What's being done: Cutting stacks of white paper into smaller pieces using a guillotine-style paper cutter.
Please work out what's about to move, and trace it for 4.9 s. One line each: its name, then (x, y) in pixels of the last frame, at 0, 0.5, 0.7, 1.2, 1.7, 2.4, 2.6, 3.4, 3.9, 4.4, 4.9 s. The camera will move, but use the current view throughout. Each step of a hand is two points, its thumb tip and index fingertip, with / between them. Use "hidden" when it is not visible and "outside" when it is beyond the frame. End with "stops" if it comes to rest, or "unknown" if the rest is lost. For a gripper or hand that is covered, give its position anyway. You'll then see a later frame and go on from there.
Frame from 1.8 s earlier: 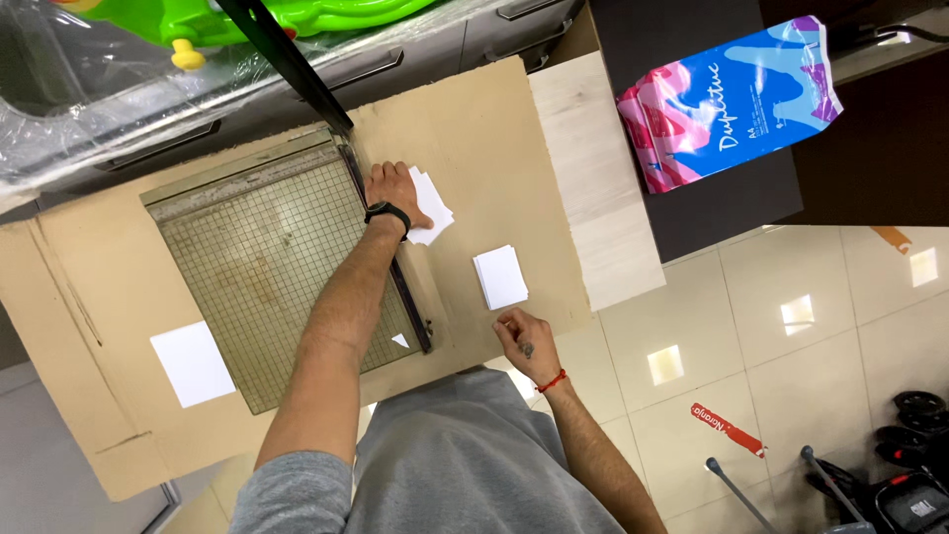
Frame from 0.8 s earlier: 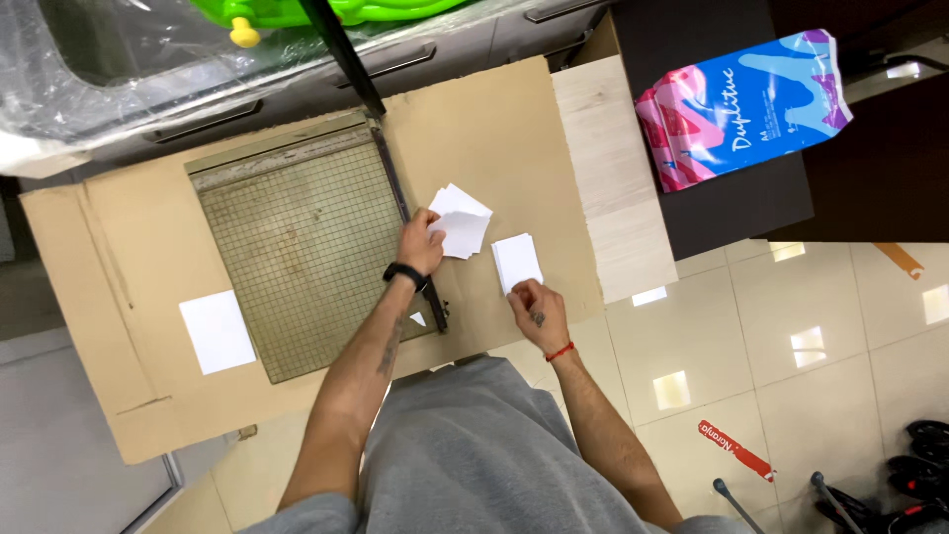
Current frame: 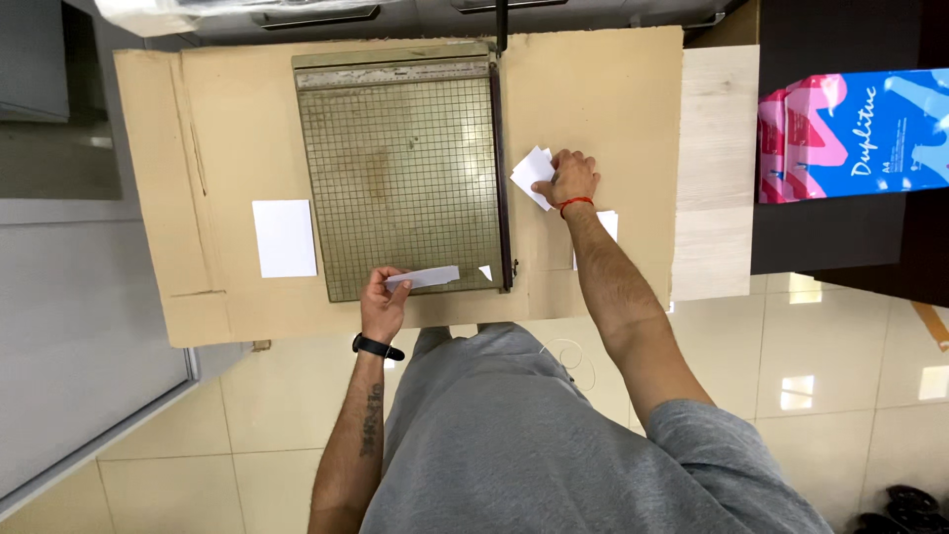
bunch of small white paper pieces: (424, 277) (434, 271) (432, 273) (418, 269) (415, 253) (398, 251) (398, 250) (412, 252) (405, 252) (421, 255) (429, 259)
fanned small white paper pieces: (535, 175) (540, 181) (532, 197) hidden hidden hidden hidden hidden hidden hidden hidden
left hand: (410, 279)/(400, 274) (418, 273)/(418, 265) (418, 270)/(421, 265) (408, 267)/(412, 257) (394, 258)/(389, 253) (398, 251)/(393, 239) (393, 242)/(389, 232) (400, 253)/(404, 242) (395, 250)/(403, 240) (414, 256)/(422, 245) (421, 261)/(425, 250)
right hand: (533, 189)/(554, 168) (544, 193)/(571, 163) (530, 207)/(551, 182) (450, 275)/(420, 255) (433, 261)/(428, 244) (415, 249)/(414, 241) (423, 244)/(420, 236) (427, 252)/(428, 240) (424, 250)/(417, 242) (467, 242)/(466, 218) (537, 202)/(559, 176)

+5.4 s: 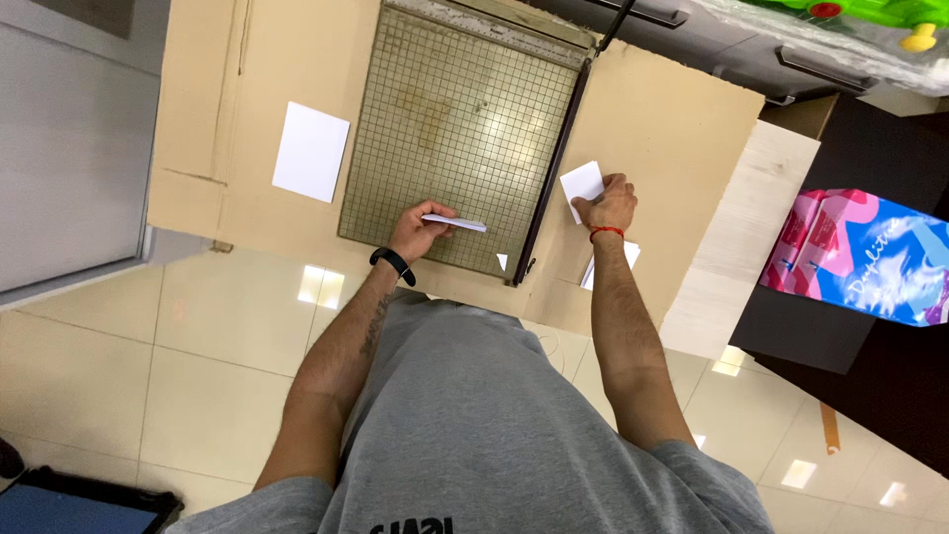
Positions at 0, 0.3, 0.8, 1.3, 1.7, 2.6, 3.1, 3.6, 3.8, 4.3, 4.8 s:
bunch of small white paper pieces: (454, 223) (458, 223) (462, 224) (467, 225) (469, 226) (469, 219) (472, 218) (474, 217) (470, 213) (515, 225) (612, 272)
small white paper piece: (583, 187) (582, 191) (608, 193) hidden hidden hidden hidden hidden hidden hidden hidden
left hand: (447, 221)/(452, 211) (453, 223)/(457, 212) (458, 224)/(460, 206) (462, 228)/(466, 191) (463, 225)/(469, 218) (462, 215)/(467, 202) (464, 214)/(476, 206) (464, 216)/(478, 206) (463, 216)/(476, 205) (504, 219)/(510, 205) (601, 262)/(613, 252)
right hand: (573, 199)/(605, 181) (576, 203)/(599, 190) (595, 203)/(621, 185) (500, 239)/(479, 221) (493, 254)/(491, 213) (489, 212)/(481, 213) (495, 210)/(486, 211) (495, 210)/(487, 212) (495, 208)/(490, 208) (518, 232)/(524, 226) (608, 289)/(604, 293)

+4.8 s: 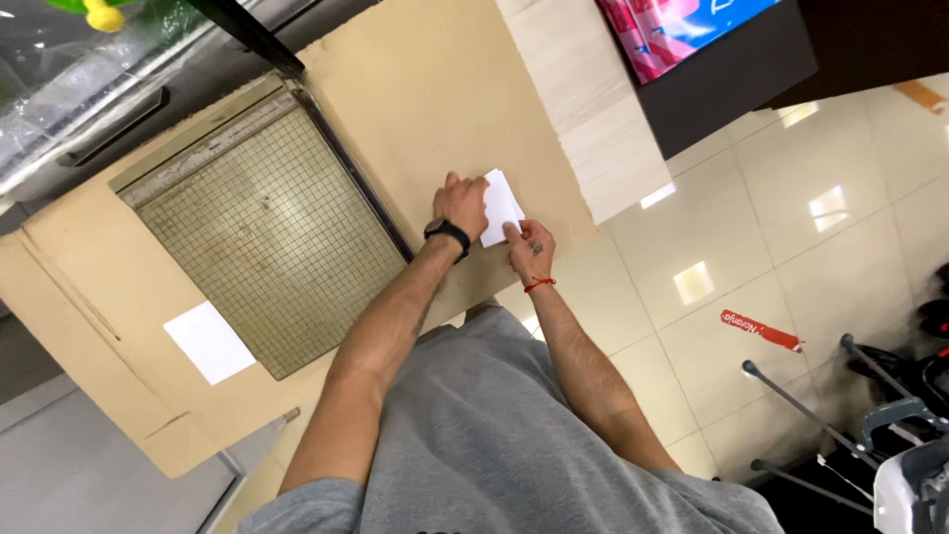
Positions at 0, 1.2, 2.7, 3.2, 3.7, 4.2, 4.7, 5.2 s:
stack of small white paper pieces: (501, 209) (537, 263) (286, 289) (293, 290) (292, 286) (285, 286) (308, 278) (309, 279)
left hand: (483, 206)/(486, 188) (522, 269)/(517, 239) (283, 290)/(280, 276) (273, 288)/(283, 282) (295, 291)/(290, 275) (285, 298)/(251, 276) (298, 289)/(297, 275) (302, 294)/(298, 279)
right hand: (506, 221)/(511, 225) (546, 269)/(546, 257) (304, 266)/(298, 267) (303, 267)/(295, 270) (299, 279)/(295, 270) (313, 284)/(301, 279) (326, 273)/(319, 270) (337, 273)/(333, 271)

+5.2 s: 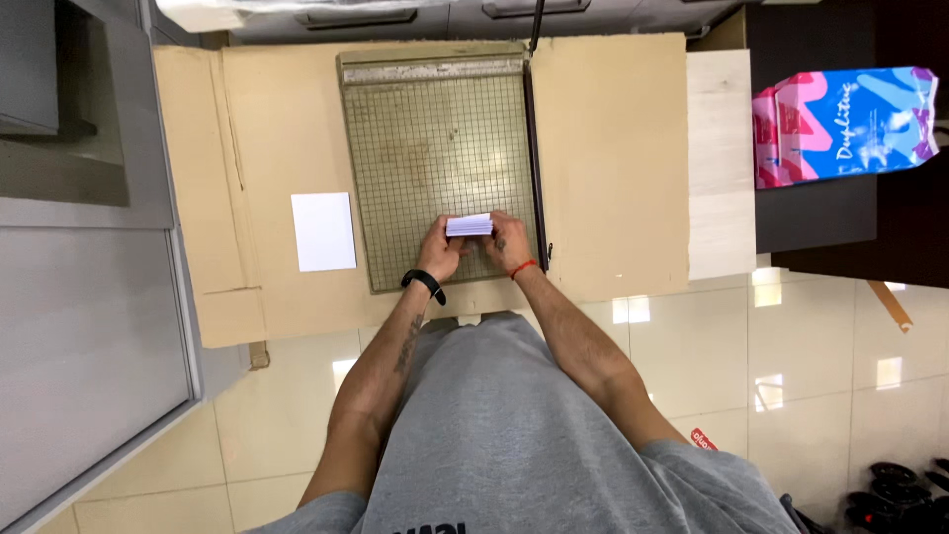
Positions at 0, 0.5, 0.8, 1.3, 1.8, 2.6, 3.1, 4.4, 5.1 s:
stack of small white paper pieces: (469, 225) (473, 227) (463, 239) (463, 237) (463, 236) (460, 234) (458, 234) (676, 231) (654, 227)
left hand: (461, 234)/(462, 221) (473, 236)/(466, 225) (461, 245)/(461, 233) (454, 240)/(451, 227) (454, 239)/(449, 219) (453, 239)/(451, 223) (455, 241)/(453, 226) (523, 275)/(525, 270) (592, 299)/(593, 294)
right hand: (485, 234)/(483, 230) (465, 243)/(473, 243) (470, 242)/(476, 219) (473, 238)/(483, 226) (472, 239)/(472, 225) (470, 239)/(468, 213) (467, 238)/(463, 226) (671, 244)/(673, 253) (648, 243)/(655, 259)

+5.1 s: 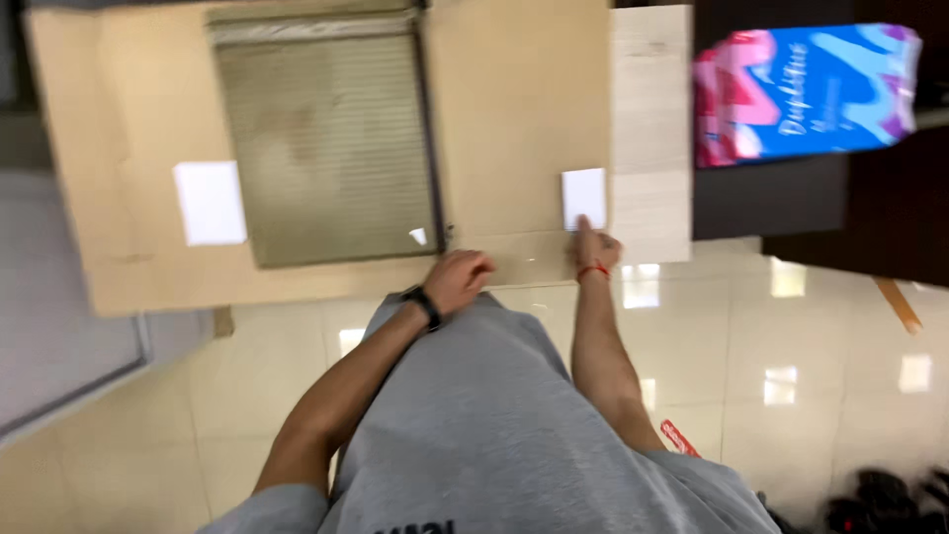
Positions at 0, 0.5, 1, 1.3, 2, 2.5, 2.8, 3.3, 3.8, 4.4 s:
left hand: (489, 274)/(492, 268) (478, 289)/(482, 284) (414, 291)/(417, 284) (384, 284)/(387, 279) (221, 258)/(187, 203) stops
right hand: (577, 216)/(589, 234) (457, 237)/(459, 258) (392, 340)/(371, 287) (382, 316)/(360, 267) (247, 243)/(240, 227) (247, 238)/(232, 207) (243, 234)/(229, 203) (242, 237)/(222, 200) (241, 241)/(225, 202) (248, 231)/(230, 196)

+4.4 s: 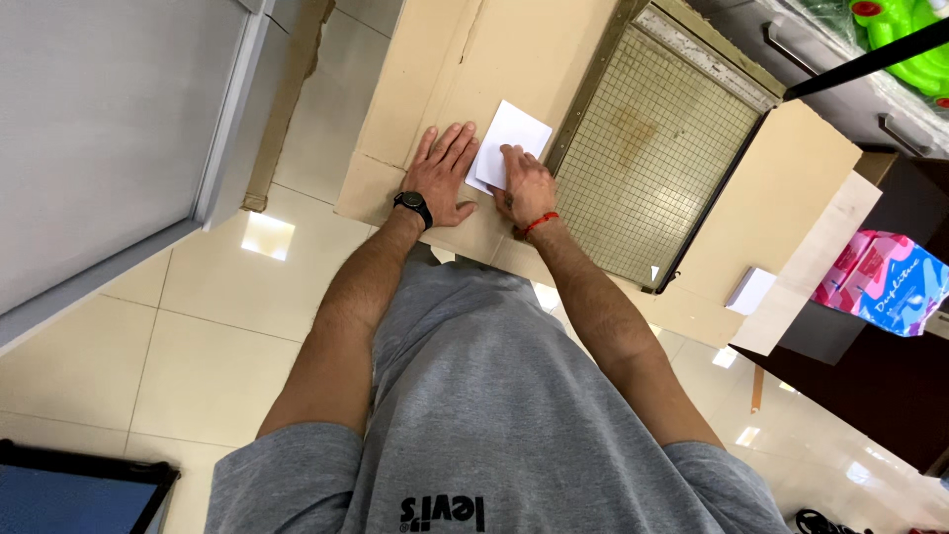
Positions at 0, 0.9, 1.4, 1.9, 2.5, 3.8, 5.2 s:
larger white paper sheets: (510, 145) (509, 147) (526, 143) (595, 223) (593, 220) (666, 231) (764, 150)
left hand: (475, 208)/(477, 140) (475, 208)/(478, 139) (482, 208)/(482, 138) (553, 209)/(555, 198) (565, 206)/(566, 194) (632, 226)/(602, 210) (707, 158)/(725, 126)
right hand: (493, 187)/(499, 146) (494, 193)/(504, 146) (530, 168)/(532, 155) (608, 225)/(618, 217) (587, 219)/(595, 207) (683, 246)/(677, 243) (715, 172)/(709, 184)

